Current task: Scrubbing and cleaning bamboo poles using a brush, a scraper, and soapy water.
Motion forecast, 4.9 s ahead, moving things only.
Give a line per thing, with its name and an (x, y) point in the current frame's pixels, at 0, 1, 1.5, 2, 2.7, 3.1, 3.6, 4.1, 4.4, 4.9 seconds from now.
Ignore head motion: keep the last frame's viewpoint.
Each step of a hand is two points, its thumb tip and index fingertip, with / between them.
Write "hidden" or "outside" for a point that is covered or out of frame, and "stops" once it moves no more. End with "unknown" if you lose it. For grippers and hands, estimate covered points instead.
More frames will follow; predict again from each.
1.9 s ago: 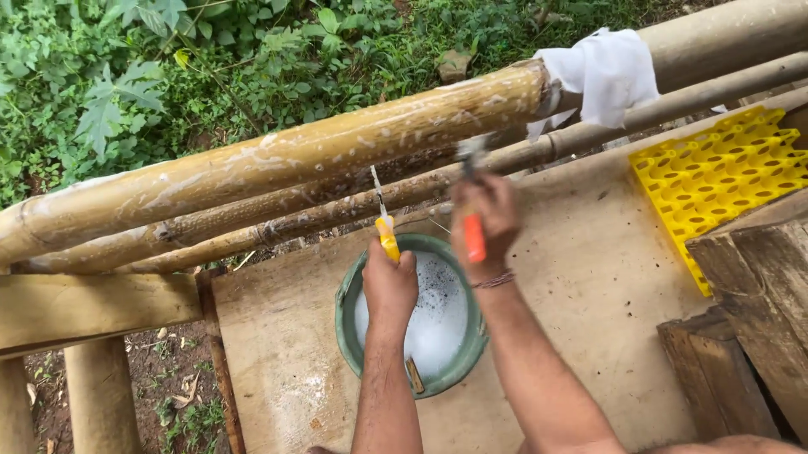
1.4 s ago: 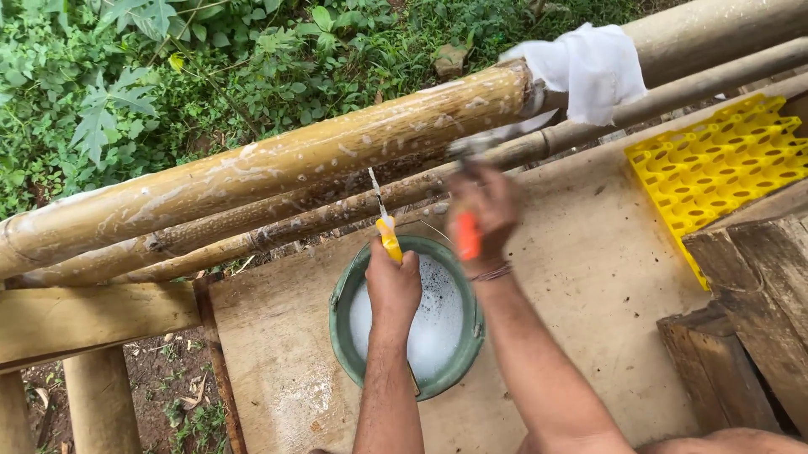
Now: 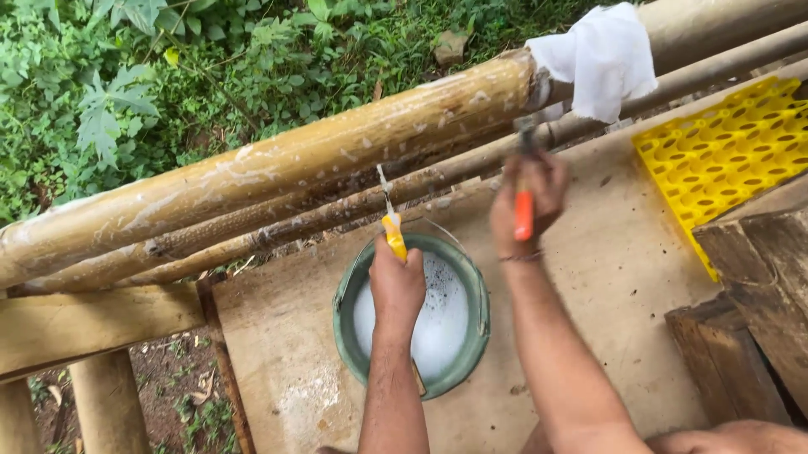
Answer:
paintbrush with orange-tipped handle: (525, 179) (562, 167) (575, 162) (569, 161) (432, 214) (420, 240) (423, 242) (438, 253) (450, 249) (476, 243)
yellow-handled metal scraper tool: (391, 224) (395, 222) (391, 221) (386, 221) (384, 216) (375, 225) (385, 222) (400, 232) (411, 225) (442, 219)
white cloth: (600, 61) (594, 62) (593, 50) (596, 30) (596, 30) (596, 30) (596, 30) (596, 30) (581, 24) (607, 142)
left hand: (412, 253)/(392, 238) (418, 251)/(398, 237) (413, 251)/(392, 235) (410, 250)/(391, 237) (410, 244)/(406, 239) (388, 227)/(403, 239) (419, 232)/(414, 234) (437, 248)/(428, 248) (446, 247)/(447, 238) (478, 239)/(471, 240)
right hand: (512, 157)/(513, 159) (549, 142)/(550, 146) (558, 141)/(559, 145) (554, 143)/(555, 143) (411, 216)/(415, 212) (413, 237)/(407, 239) (470, 248)/(443, 240) (548, 101)/(560, 107) (557, 91)/(578, 78) (562, 199)/(566, 189)

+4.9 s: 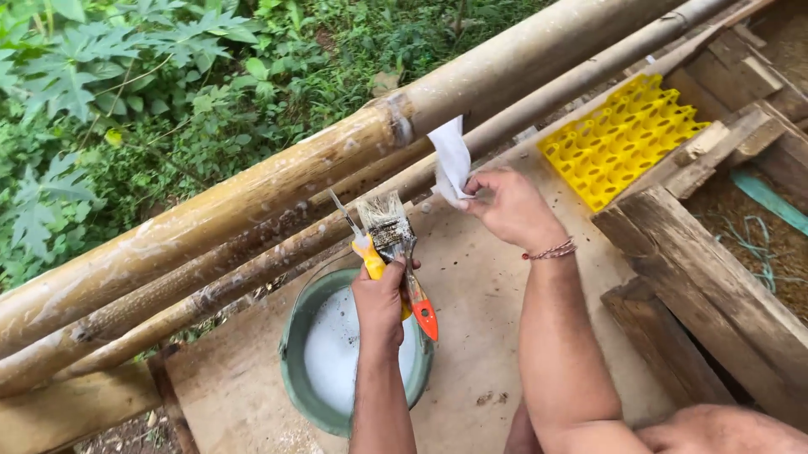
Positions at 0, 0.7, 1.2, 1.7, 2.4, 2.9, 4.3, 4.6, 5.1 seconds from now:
paintbrush with orange-tipped handle: (401, 262) (522, 274) (543, 277) (493, 296) (336, 308) (374, 253) (348, 232) (374, 209) (357, 226)
yellow-handled metal scraper tool: (366, 247) (496, 239) (528, 244) (453, 259) (291, 299) (304, 302) (330, 266) stops
white cloth: (451, 161) (613, 169) (655, 168) (611, 179) stops
left hand: (402, 259)/(397, 261) (522, 274)/(523, 271) (545, 281)/(542, 282) (491, 281)/(485, 286) (318, 309)/(324, 317) (331, 318)/(333, 323) (351, 284)/(353, 286) stops
right hand: (464, 210)/(467, 201) (671, 154)/(680, 145) (659, 240)/(673, 185) (515, 358)/(485, 305) (340, 316)/(345, 304) (381, 245)/(382, 239) (341, 239)/(336, 242) (383, 206)/(375, 208) (349, 231)/(342, 234)

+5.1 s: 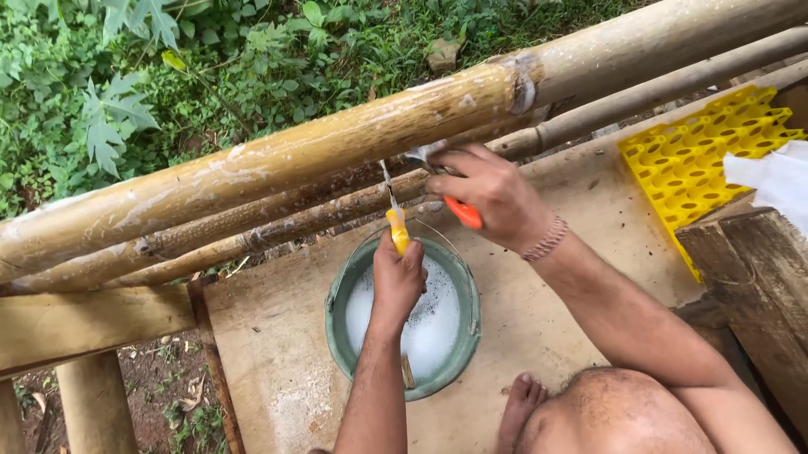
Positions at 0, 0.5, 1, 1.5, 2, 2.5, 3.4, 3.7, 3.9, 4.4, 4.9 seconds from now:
paintbrush with orange-tipped handle: (442, 184) (479, 180) (534, 164) (539, 155) (494, 170) (456, 188) (473, 194) (504, 178) (531, 172) (567, 154) (519, 176)
yellow-handled metal scraper tool: (395, 218) (398, 219) (399, 222) (400, 220) (399, 218) (396, 219) (397, 218) (397, 218) (396, 220) (396, 219) (417, 215)
right hand: (432, 188)/(424, 190) (479, 185)/(465, 186) (524, 162)/(520, 164) (530, 152)/(533, 154) (482, 176)/(481, 171) (452, 197)/(434, 201) (468, 208)/(463, 215) (488, 179)/(492, 182) (516, 172)/(520, 172) (547, 157)/(554, 157) (509, 182)/(506, 175)

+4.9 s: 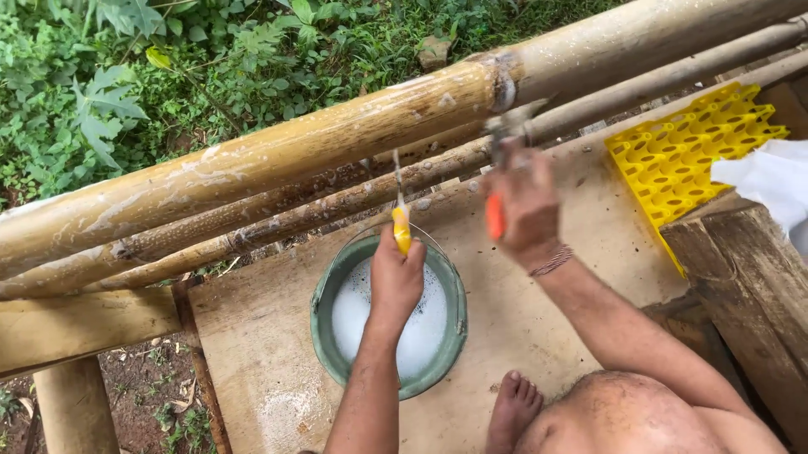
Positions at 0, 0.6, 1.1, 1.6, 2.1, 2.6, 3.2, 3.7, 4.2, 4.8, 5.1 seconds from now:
paintbrush with orange-tipped handle: (499, 172) (521, 162) (478, 185) (457, 195) (505, 164) (533, 144) (458, 181) (519, 138) (501, 148) (452, 188) (461, 184)
yellow-handled metal scraper tool: (400, 214) (414, 204) (412, 202) (409, 201) (407, 204) (411, 200) (403, 199) (396, 206) stops
left hand: (410, 241)/(405, 230) (430, 231)/(423, 226) (430, 228)/(424, 224) (427, 228)/(418, 225) (427, 231)/(419, 227) (428, 225)/(415, 217) (418, 230)/(407, 219) (409, 232)/(402, 227) stops
right hand: (490, 178)/(486, 171) (499, 166)/(504, 171) (466, 196)/(465, 202) (442, 214)/(448, 211) (487, 169)/(496, 181) (510, 153)/(521, 156) (448, 197)/(452, 198) (498, 147)/(502, 149) (476, 150)/(481, 153) (443, 205)/(449, 205) (446, 199)/(448, 199)

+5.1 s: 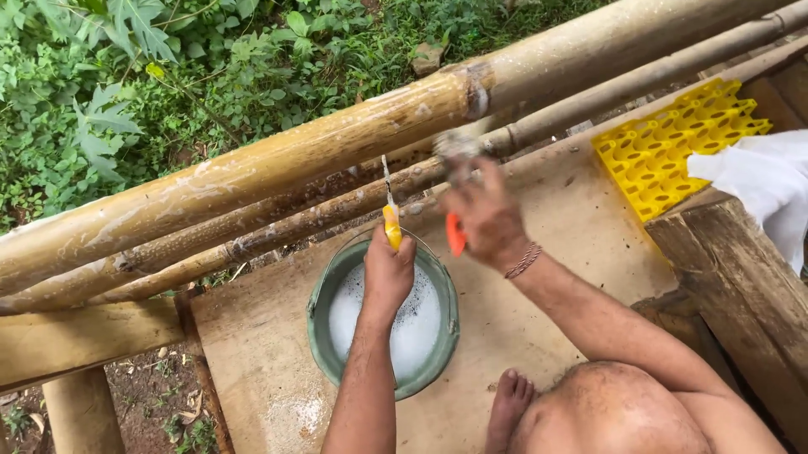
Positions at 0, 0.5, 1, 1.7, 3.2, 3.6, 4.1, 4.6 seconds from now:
paintbrush with orange-tipped handle: (457, 189) (473, 184) (501, 170) hidden (422, 166) (412, 193) (443, 199) (454, 194)
yellow-handled metal scraper tool: (390, 213) (392, 209) (396, 214) (361, 188) (343, 210) (378, 209) (370, 226) (375, 227)
left hand: (406, 237)/(399, 232) (412, 237)/(397, 228) (410, 247)/(402, 241) (379, 210)/(373, 206) (362, 231)/(355, 234) (399, 235)/(391, 234) (394, 251)/(390, 252) (397, 250)/(396, 250)
right hand: (442, 204)/(444, 204) (454, 200)/(462, 201) (486, 170)/(490, 175) (476, 178)/(476, 177) (405, 176)/(411, 168) (410, 214)/(404, 208) (431, 216)/(432, 214) (451, 208)/(447, 216)

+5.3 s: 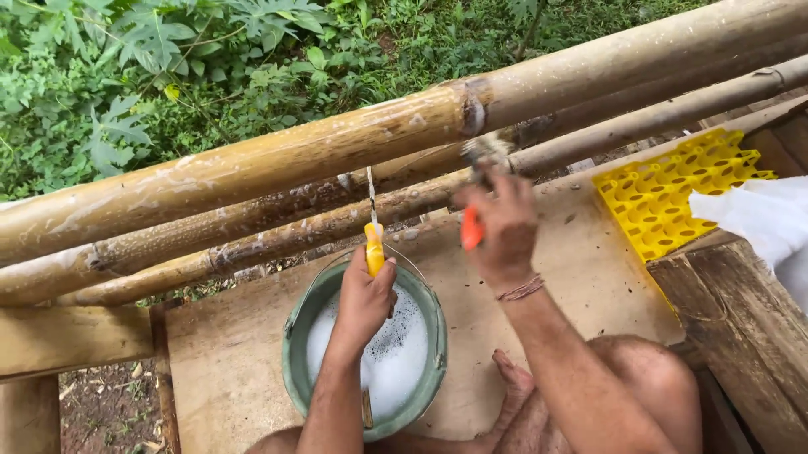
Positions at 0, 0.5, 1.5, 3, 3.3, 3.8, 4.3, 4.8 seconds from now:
paintbrush with orange-tipped handle: (478, 189) (419, 206) (470, 170) (419, 196) (393, 216) (433, 213) (488, 188) (486, 190)
right hand: (466, 200)/(461, 201) (455, 240)/(391, 219) (458, 176)/(454, 170) (406, 204)/(398, 207) (390, 234)/(386, 237) (432, 220)/(417, 231) (482, 197)/(468, 191) (472, 193)/(468, 196)

